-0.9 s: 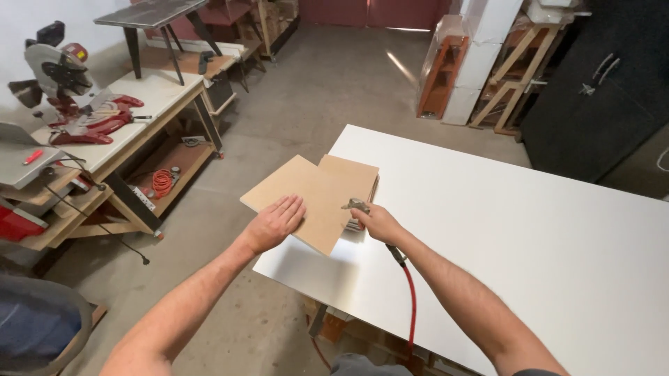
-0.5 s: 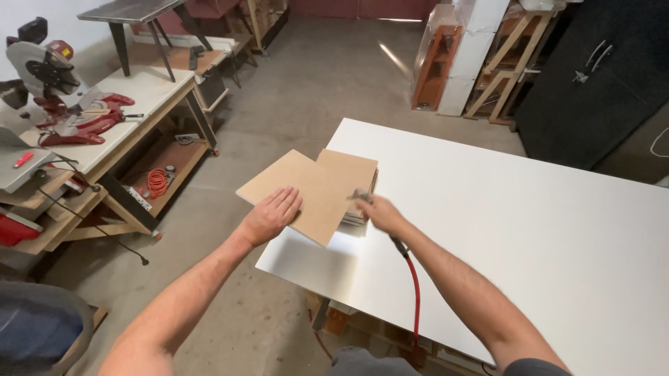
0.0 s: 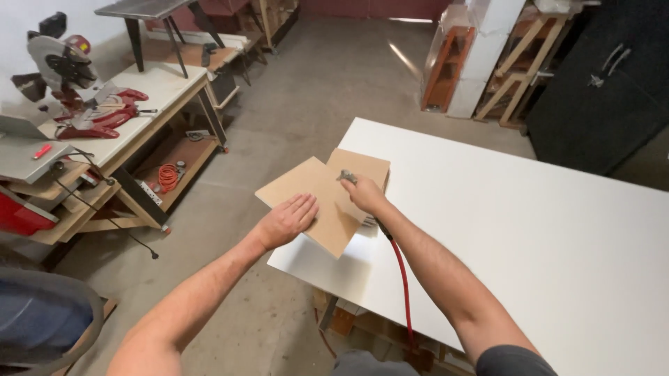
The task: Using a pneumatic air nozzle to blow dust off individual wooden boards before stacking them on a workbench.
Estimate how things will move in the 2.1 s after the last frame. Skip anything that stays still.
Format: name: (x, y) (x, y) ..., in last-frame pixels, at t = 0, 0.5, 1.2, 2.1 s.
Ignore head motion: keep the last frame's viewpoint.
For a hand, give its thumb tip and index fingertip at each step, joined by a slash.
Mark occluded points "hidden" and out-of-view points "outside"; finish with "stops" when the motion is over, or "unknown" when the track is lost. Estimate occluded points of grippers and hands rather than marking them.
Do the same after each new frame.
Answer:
thin tan wooden board: (321, 204) (331, 208) (317, 188) (338, 215)
metal air nozzle with red hose: (348, 179) (312, 190) (390, 201) (445, 273)
left hand: (313, 216)/(320, 202) (328, 218)/(333, 208) (304, 201)/(310, 195) (315, 246)/(313, 240)
right hand: (336, 181)/(343, 188) (303, 187)/(311, 193) (371, 203)/(372, 216) (439, 277)/(436, 267)

